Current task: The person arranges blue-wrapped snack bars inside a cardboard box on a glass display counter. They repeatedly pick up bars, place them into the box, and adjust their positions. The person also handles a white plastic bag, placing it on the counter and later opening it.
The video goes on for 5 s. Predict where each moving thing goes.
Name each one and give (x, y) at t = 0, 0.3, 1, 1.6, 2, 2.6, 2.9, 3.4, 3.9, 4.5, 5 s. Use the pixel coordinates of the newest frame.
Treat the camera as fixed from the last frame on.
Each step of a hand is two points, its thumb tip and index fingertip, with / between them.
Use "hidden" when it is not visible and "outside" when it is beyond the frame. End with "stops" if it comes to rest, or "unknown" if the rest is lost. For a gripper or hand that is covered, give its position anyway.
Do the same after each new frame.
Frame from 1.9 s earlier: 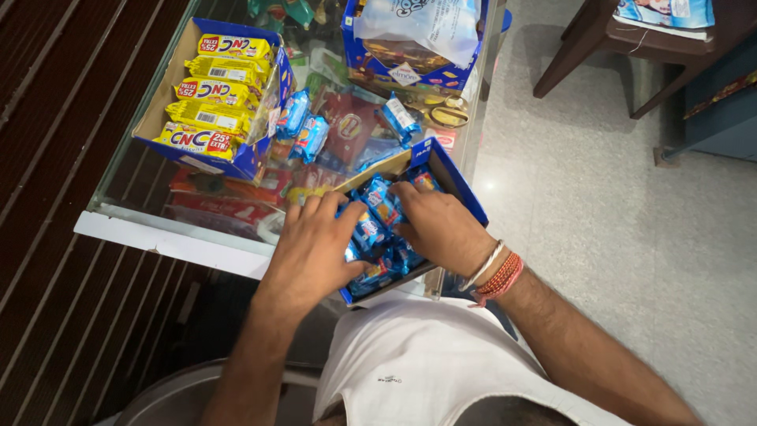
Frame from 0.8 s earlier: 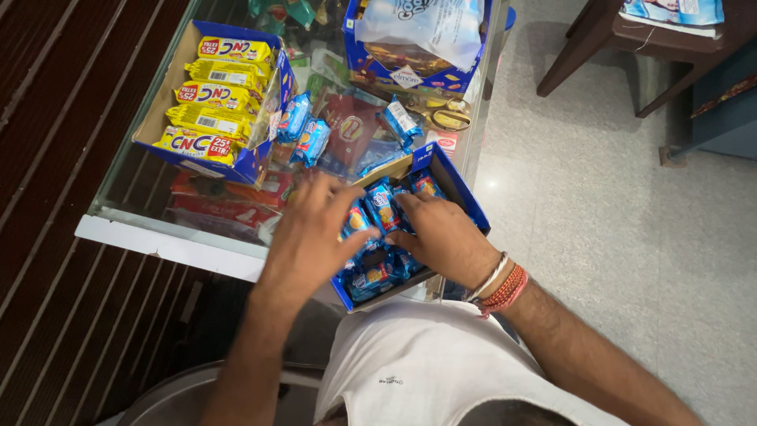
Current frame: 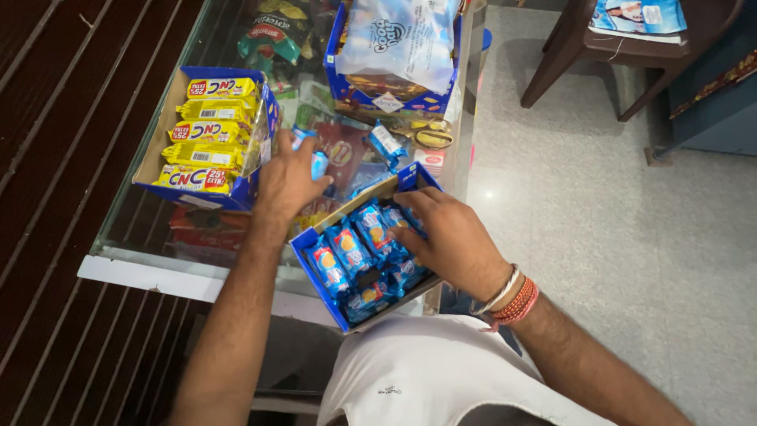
blue snack pack: (298, 140) (296, 143) (292, 146) (374, 175) (372, 177) (351, 186) (350, 187) (359, 188) (408, 183) (431, 186) (426, 193)
blue snack pack: (318, 164) (322, 167) (318, 169) (409, 178) (425, 195) (406, 209) (395, 209) (391, 214) hidden hidden hidden
left hand: (330, 182)/(312, 139) (333, 189)/(307, 139) (327, 188)/(308, 143) (423, 195)/(386, 138) (393, 191)/(376, 150) (369, 206)/(355, 162) (369, 206)/(355, 162) (377, 207)/(365, 162) (423, 219)/(402, 139) (416, 248)/(421, 208) (423, 258)/(418, 222)
right hand: (395, 233)/(397, 199) (398, 232)/(400, 201) (396, 231)/(399, 199) (390, 234)/(412, 152) (413, 219)/(413, 169) (404, 226)/(418, 186) (398, 221)/(413, 196) (405, 214)/(399, 192) (410, 194)/(417, 171) (439, 195)/(444, 168) (428, 200)/(430, 188)

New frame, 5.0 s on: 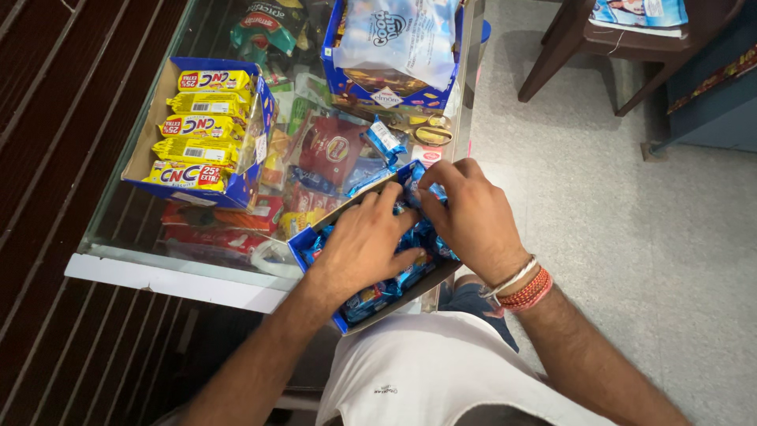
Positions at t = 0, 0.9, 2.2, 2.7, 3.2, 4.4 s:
blue cardboard box of blue snack packs: (378, 248) (378, 248) (378, 248) (378, 253) (380, 253) (348, 206)
blue snack pack: (423, 189) (412, 194) (379, 166) stops
blue snack pack: (383, 140) (383, 140) (383, 140) (377, 143) (376, 137) (347, 253)
left hand: (417, 255)/(413, 219) (409, 256)/(410, 218) (353, 283)/(344, 247) (337, 225)/(332, 217) (330, 226)/(335, 218) (304, 190)/(308, 183)
right hand: (424, 197)/(427, 185) (429, 207)/(430, 195) (382, 249)/(390, 227) (373, 161)/(370, 145) (368, 157)/(362, 147) (352, 243)/(362, 210)

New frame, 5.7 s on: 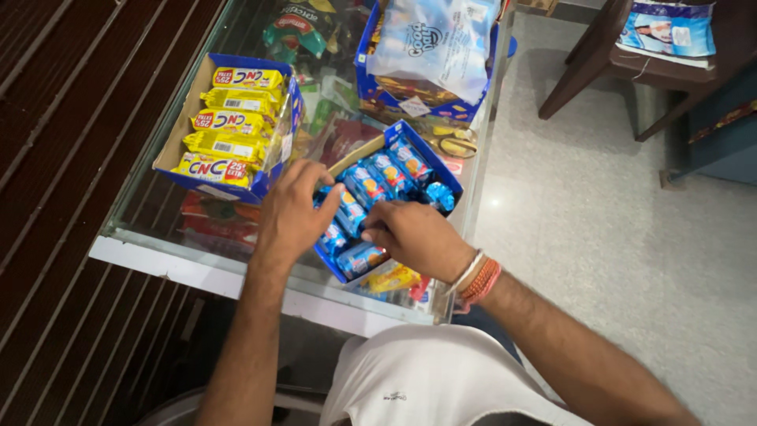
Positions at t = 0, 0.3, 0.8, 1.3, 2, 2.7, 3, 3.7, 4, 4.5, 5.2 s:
blue cardboard box of blue snack packs: (378, 204) (381, 202) (382, 210) (382, 217) (374, 225) stops
white plastic Good Day bag: (435, 41) (435, 41) (435, 41) (435, 41) (435, 23) (446, 24) (445, 26) (419, 34) stops
blue snack pack: hidden hidden hidden hidden hidden hidden hidden (396, 69) (396, 80) (417, 94) (450, 83)
left hand: (340, 188)/(326, 178) (365, 218)/(338, 174) (360, 223)/(342, 176) (367, 203)/(349, 173) (362, 202)/(343, 178) (405, 81)/(389, 45) (394, 14)/(388, 4) (361, 38)/(355, 32) (364, 70)/(347, 67) (369, 99)/(369, 101) (396, 108)/(412, 74)
right hand: (366, 239)/(374, 228) (379, 235)/(377, 223) (405, 186)/(407, 179) (438, 130)/(438, 107) (431, 100)/(427, 73) (434, 87)/(438, 30) (455, 85)/(444, 39) (424, 97)/(428, 69) (432, 93)/(427, 75) (434, 106)/(430, 89) (439, 110)/(461, 66)

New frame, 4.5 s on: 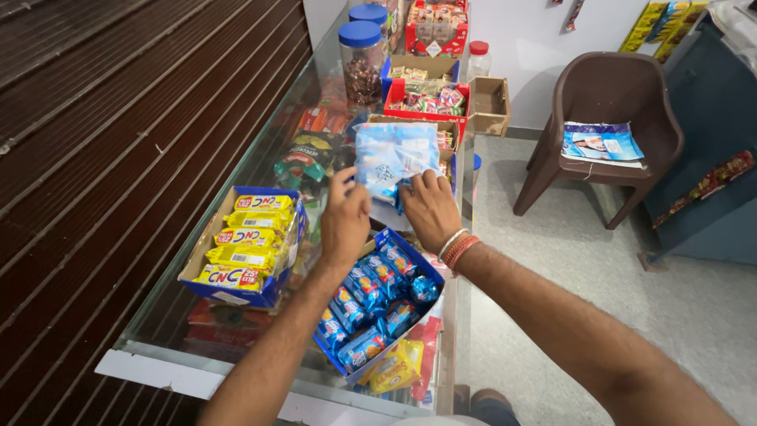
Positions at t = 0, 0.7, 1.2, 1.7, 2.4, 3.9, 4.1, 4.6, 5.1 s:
blue snack pack: hidden (400, 191) (335, 231) (333, 248) stops
blue snack pack: (400, 196) (425, 193) (413, 267) (392, 285) (379, 278) (393, 302) (394, 302) (391, 305) hidden
left hand: (363, 203)/(363, 205) (385, 208)/(394, 183) (350, 245)/(339, 235) (347, 262)/(340, 254) stops
right hand: (414, 204)/(409, 192) (417, 208)/(427, 177) (406, 261)/(412, 232) (406, 304)/(381, 272) (402, 259)/(378, 243) (421, 293)/(398, 287) (419, 290)/(399, 288) (411, 291)/(397, 293) (388, 320)/(374, 314)

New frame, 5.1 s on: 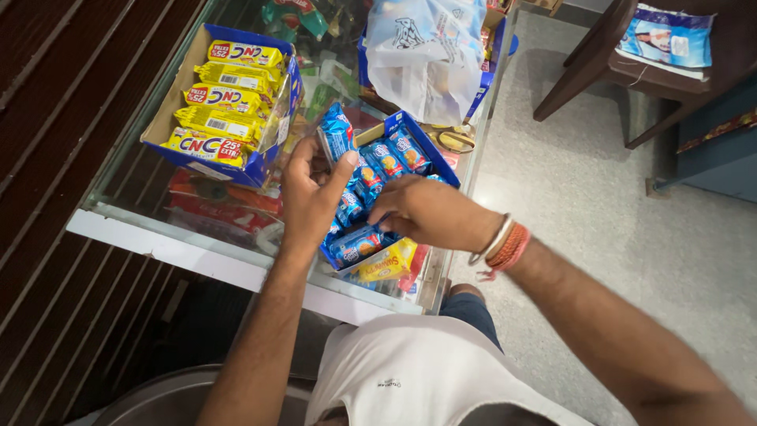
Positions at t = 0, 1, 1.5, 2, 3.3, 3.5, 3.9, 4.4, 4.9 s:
white plastic Good Day bag: (426, 47) (426, 47) (426, 47) (426, 47) (426, 47) (426, 47) (429, 33) (435, 26) (449, 35)
blue snack pack: (337, 135) (341, 132) (336, 136) (344, 155) (321, 203) (319, 210) (333, 215) stops
left hand: (352, 156)/(341, 141) (352, 156)/(341, 144) (350, 157)/(341, 144) (345, 170)/(321, 137) (302, 176)/(303, 163) (306, 182)/(306, 170) (309, 169)/(306, 157) (404, 97)/(397, 57) outside
right hand: (388, 230)/(374, 223) (379, 235)/(362, 229) (437, 144)/(426, 135) (360, 177)/(350, 145) (317, 223)/(321, 185) (349, 178)/(355, 151) (407, 113)/(410, 81) (425, 89)/(424, 62) (439, 72)/(432, 42)

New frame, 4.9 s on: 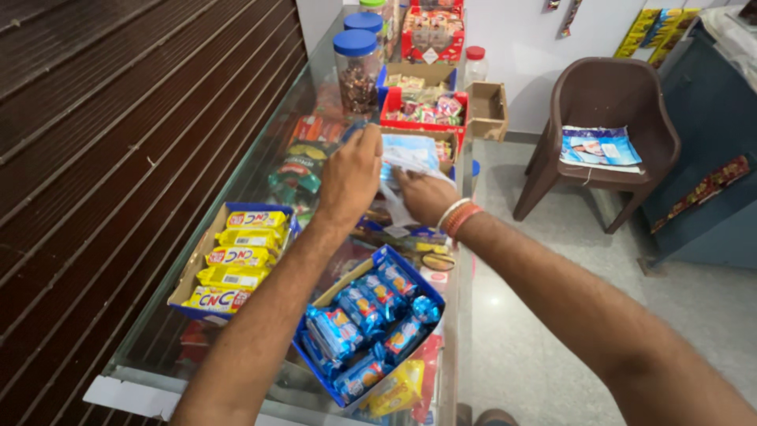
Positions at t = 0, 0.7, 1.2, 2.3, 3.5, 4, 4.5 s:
white plastic Good Day bag: (408, 168) (400, 166) (394, 166) (393, 174) stops
blue snack pack: hidden hidden hidden (396, 260) (343, 311) (344, 308) hidden
blue snack pack: hidden hidden hidden (308, 213) (293, 313) (294, 295) (342, 278)
left hand: (376, 154)/(375, 147) (366, 158)/(364, 155) (362, 178)/(377, 156) (340, 228)/(314, 201) (314, 328)/(292, 300) (320, 309)/(296, 280) (356, 295)/(337, 257)
right hand: (409, 191)/(399, 170) (393, 193)/(381, 170) (395, 198)/(372, 170) (381, 252)/(384, 212) (347, 331)/(336, 291) (344, 330)/(338, 284) (351, 313)/(351, 279)

